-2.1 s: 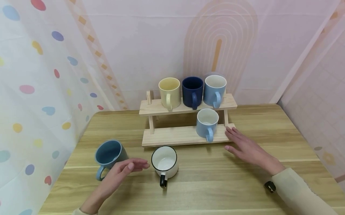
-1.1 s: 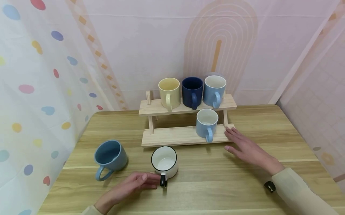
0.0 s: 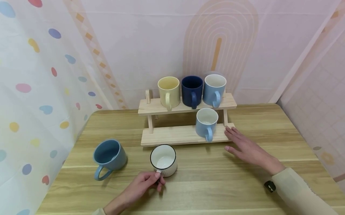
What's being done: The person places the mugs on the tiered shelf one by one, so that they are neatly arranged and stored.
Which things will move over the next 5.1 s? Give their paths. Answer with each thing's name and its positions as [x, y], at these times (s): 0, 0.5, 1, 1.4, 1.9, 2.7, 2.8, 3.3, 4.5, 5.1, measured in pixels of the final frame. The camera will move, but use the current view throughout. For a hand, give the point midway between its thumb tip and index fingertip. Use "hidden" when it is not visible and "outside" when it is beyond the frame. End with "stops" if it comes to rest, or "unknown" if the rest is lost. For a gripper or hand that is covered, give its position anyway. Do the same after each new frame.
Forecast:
white mug with black rim and handle: [164, 161] [168, 161] [170, 147] [173, 136] [177, 127] [182, 124] stops
left hand: [155, 177] [155, 176] [159, 165] [166, 153] [173, 142] [180, 136] [180, 136] [182, 135] [173, 137] [160, 144]

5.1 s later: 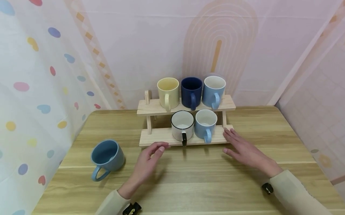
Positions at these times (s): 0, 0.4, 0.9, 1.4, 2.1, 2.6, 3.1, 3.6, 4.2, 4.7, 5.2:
teal blue mug: [108, 156] [108, 156] [108, 156] [108, 156] [108, 156] [108, 156] [108, 156] [108, 156] [110, 156] [114, 149] [123, 142]
left hand: [159, 145] [145, 145] [125, 144] [104, 148] [88, 153] [89, 164] [94, 168] [96, 169] [95, 169] [99, 164] [109, 158]

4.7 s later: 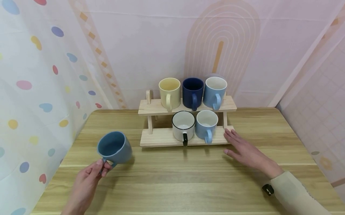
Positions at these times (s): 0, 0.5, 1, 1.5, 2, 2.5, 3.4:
teal blue mug: [115, 148] [124, 141] [134, 136] [141, 132] [150, 131] [156, 130] [159, 126]
left hand: [100, 163] [110, 157] [119, 151] [129, 145] [139, 144] [146, 142] [153, 137]

